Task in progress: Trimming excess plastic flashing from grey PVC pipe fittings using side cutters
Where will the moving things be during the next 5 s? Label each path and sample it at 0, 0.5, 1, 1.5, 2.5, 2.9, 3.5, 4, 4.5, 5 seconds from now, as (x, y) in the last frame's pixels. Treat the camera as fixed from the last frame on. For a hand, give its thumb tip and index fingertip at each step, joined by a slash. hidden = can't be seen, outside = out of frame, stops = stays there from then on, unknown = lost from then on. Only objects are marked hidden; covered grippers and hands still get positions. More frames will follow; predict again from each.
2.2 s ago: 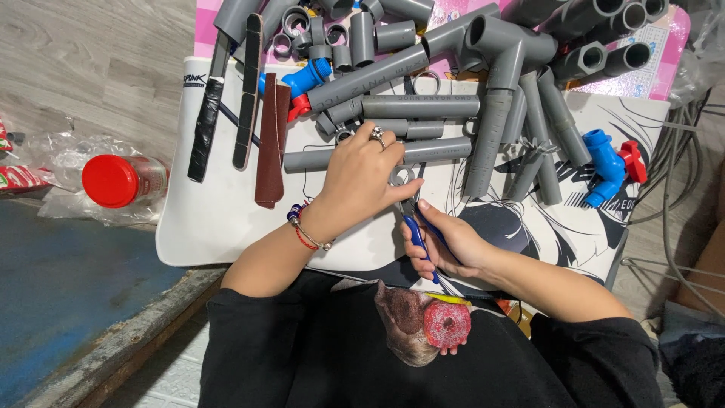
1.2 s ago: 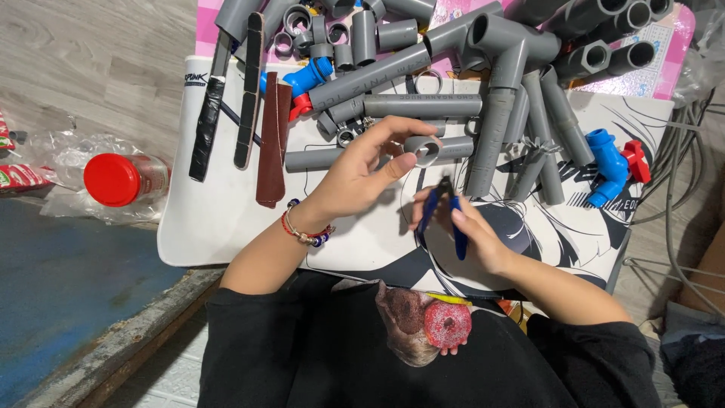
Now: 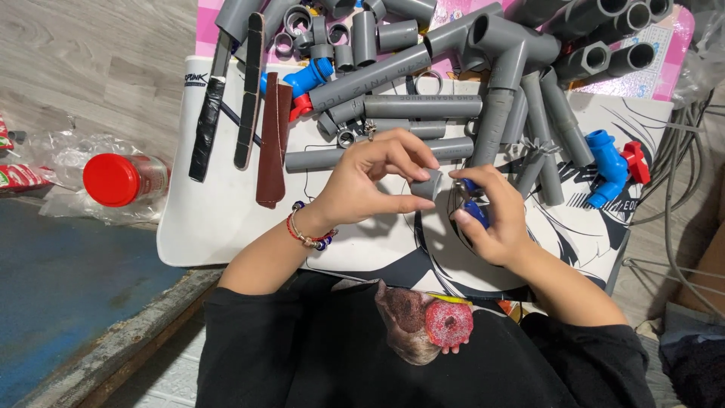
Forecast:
blue-handled side cutters: (470, 204) (452, 210) (455, 201) (455, 200) (455, 201) (454, 202) (454, 203) (453, 202) (453, 201) (464, 192)
left hand: (431, 206)/(424, 177) (433, 204)/(429, 181) (431, 201)/(427, 175) (431, 203)/(426, 175) (431, 202)/(427, 172) (433, 199)/(428, 176) (434, 197)/(433, 177) (437, 194)/(435, 176) (437, 195)/(434, 178) (429, 186)/(429, 159)
right hand: (457, 211)/(451, 171) (462, 212)/(437, 208) (459, 210)/(441, 196) (456, 211)/(441, 194) (458, 208)/(440, 198) (463, 206)/(440, 201) (463, 203)/(439, 200) (460, 200)/(437, 197) (461, 201)/(439, 197) (473, 200)/(447, 182)

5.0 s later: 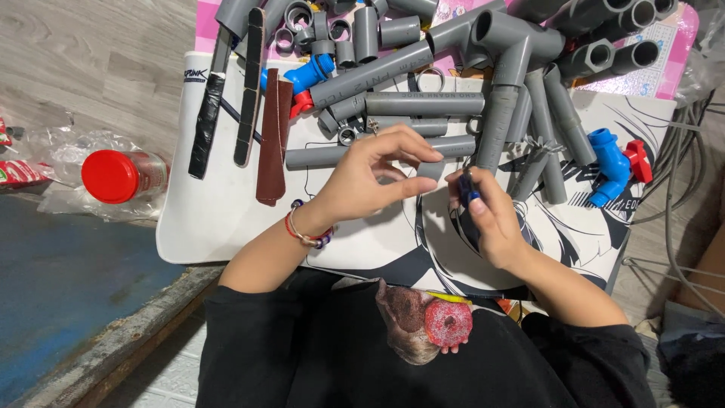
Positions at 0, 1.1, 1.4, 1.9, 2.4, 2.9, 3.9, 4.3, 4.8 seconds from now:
blue-handled side cutters: (467, 190) (456, 202) (456, 202) (456, 201) (457, 198) (433, 227) (421, 233) (420, 232) (417, 228)
short grey PVC pipe ring: (431, 169) (435, 173) (436, 175) (437, 177) (439, 177) (430, 192) (414, 194) (413, 192) (415, 187)
left hand: (432, 183)/(433, 156) (438, 193)/(439, 168) (441, 192)/(441, 170) (439, 193)/(439, 173) (440, 193)/(440, 173) (446, 194)/(439, 182) (437, 196)/(419, 186) (434, 196)/(418, 184) (442, 190)/(425, 180)
right hand: (475, 199)/(449, 180) (466, 203)/(441, 200) (468, 203)/(442, 200) (466, 200)/(442, 197) (461, 198)/(439, 198) (444, 206)/(410, 221) (429, 199)/(407, 244) (428, 197)/(407, 242) (428, 194)/(407, 236)

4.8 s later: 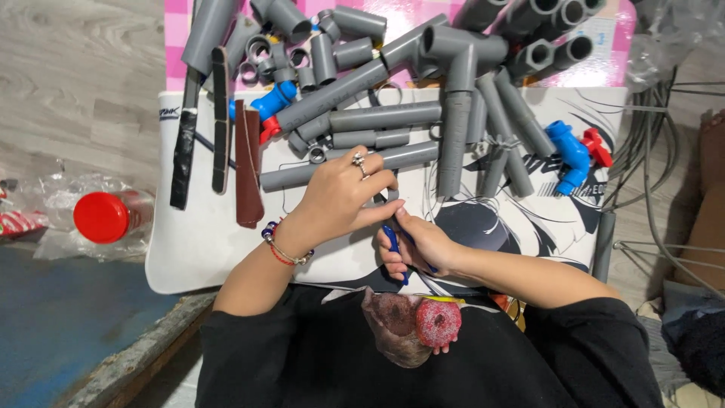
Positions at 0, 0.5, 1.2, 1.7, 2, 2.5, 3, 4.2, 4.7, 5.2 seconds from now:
blue-handled side cutters: (393, 235) (393, 241) (393, 255) (393, 247) (393, 249) (409, 240) (358, 249) (314, 241) (329, 215) (314, 216)
short grey PVC pipe ring: (379, 197) (391, 212) (392, 240) hidden hidden hidden hidden (321, 220) (354, 191) (332, 195)
left hand: (405, 197)/(387, 189) (410, 205)/(392, 201) (411, 220)/(415, 193) (405, 208)/(404, 192) (407, 217)/(408, 198) (431, 213)/(431, 188) (356, 192)/(360, 170) (341, 289)/(306, 212) (327, 289)/(291, 198) (322, 275)/(282, 183)
right hand: (400, 201)/(386, 243) (367, 263)/(393, 265) (371, 280)/(394, 283) (373, 267)/(389, 269) (373, 267)/(393, 271) (382, 256)/(386, 251) (336, 262)/(338, 252) (278, 250)/(287, 247) (294, 197)/(296, 222) (275, 212)/(281, 213)

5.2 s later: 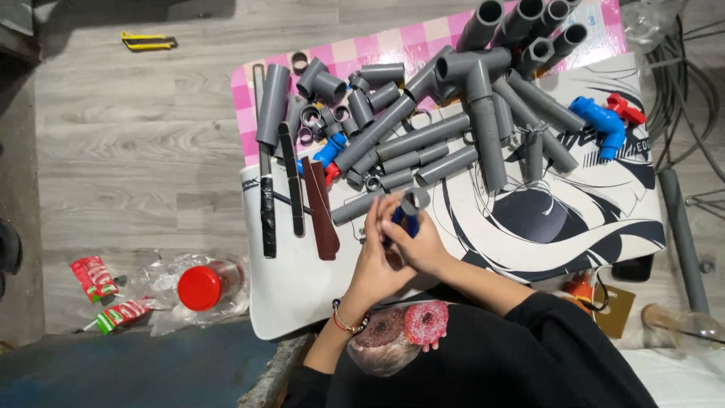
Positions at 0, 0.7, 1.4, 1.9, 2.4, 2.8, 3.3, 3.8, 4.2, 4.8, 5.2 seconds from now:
blue-handled side cutters: (404, 220) (345, 238) (333, 227) (404, 216) (415, 187) (413, 195) (400, 253) (397, 265) (399, 245) (403, 190) (403, 183)
short grey PVC pipe ring: (415, 201) (311, 228) (297, 209) (438, 219) (450, 185) (443, 195) (443, 203) (442, 212) (441, 219) (456, 195) (453, 191)
left hand: (419, 266)/(376, 200) (376, 269)/(369, 239) (371, 255)/(360, 230) (400, 228)/(403, 203) (389, 202)/(405, 167) (401, 185)/(396, 182) (396, 251)/(387, 238) (395, 256)/(386, 245) (378, 250)/(393, 218) (410, 187)/(404, 162) (404, 179)/(401, 156)
right hand: (376, 221)/(378, 223) (708, 236)/(719, 220) outside (517, 188)/(502, 162) (443, 194)/(456, 180) (438, 205)/(442, 187) (421, 258)/(426, 252) (417, 279)/(422, 270) (437, 229)/(434, 212) (452, 210)/(454, 193) (447, 197)/(448, 181)

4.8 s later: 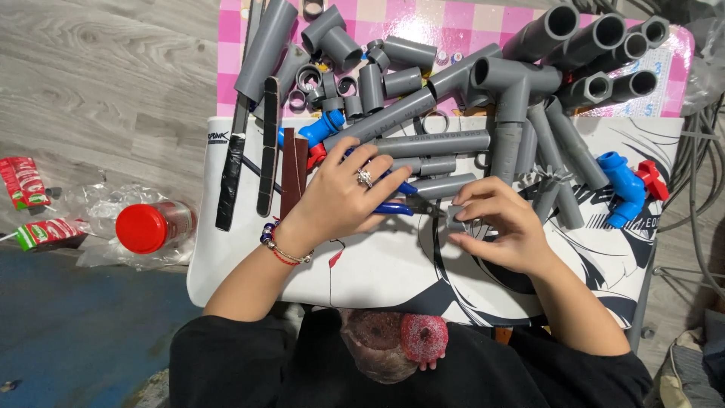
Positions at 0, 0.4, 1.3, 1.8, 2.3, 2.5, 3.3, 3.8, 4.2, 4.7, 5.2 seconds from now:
blue-handled side cutters: (400, 201) (402, 194) (407, 203) (404, 209) (397, 237) (401, 235) (401, 210) (376, 241) (363, 252) stops
short grey PVC pipe ring: (459, 219) (457, 213) (461, 229) (465, 232) (465, 257) (462, 255) (443, 225) (417, 247) (397, 265) (389, 268) (390, 268)
left hand: (409, 200)/(410, 167) (405, 190)/(408, 160) (404, 194)/(425, 186) (409, 199)/(431, 202) (412, 208)/(431, 236) (410, 208)/(432, 234) (399, 192)/(403, 188) (365, 247)/(363, 221) (347, 244)/(347, 228) (350, 236)/(345, 227) (349, 227)/(352, 223)
right hand: (450, 234)/(458, 216) (448, 216)/(454, 200) (452, 229)/(461, 222) (457, 236)/(464, 230) (462, 259)/(464, 263) (463, 263)/(464, 259) (432, 231)/(442, 214) (413, 248)/(415, 239) (393, 273)/(398, 257) (385, 281)/(389, 261) (384, 281)/(391, 263)

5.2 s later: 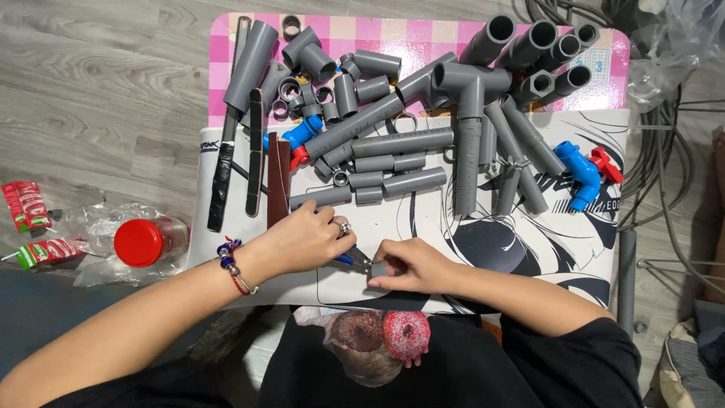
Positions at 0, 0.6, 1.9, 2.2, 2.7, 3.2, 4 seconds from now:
blue-handled side cutters: (349, 255) (360, 245) (355, 214) (352, 221) (351, 229) (351, 227) (345, 218)
short grey PVC pipe ring: (378, 270) (386, 258) (411, 252) (415, 253) (417, 257) (417, 256) (407, 254)
left hand: (339, 234)/(342, 230) (345, 222)/(351, 218) (368, 208)/(372, 208) (364, 217)/(374, 215) (355, 228)/(380, 220) (346, 227)/(378, 218) (361, 214)/(365, 217)
right hand: (374, 282)/(379, 264) (381, 269)/(383, 251) (407, 260)/(413, 247) (403, 264)/(419, 245) (407, 268)/(424, 251) (404, 268)/(423, 249) (398, 265)/(410, 246)

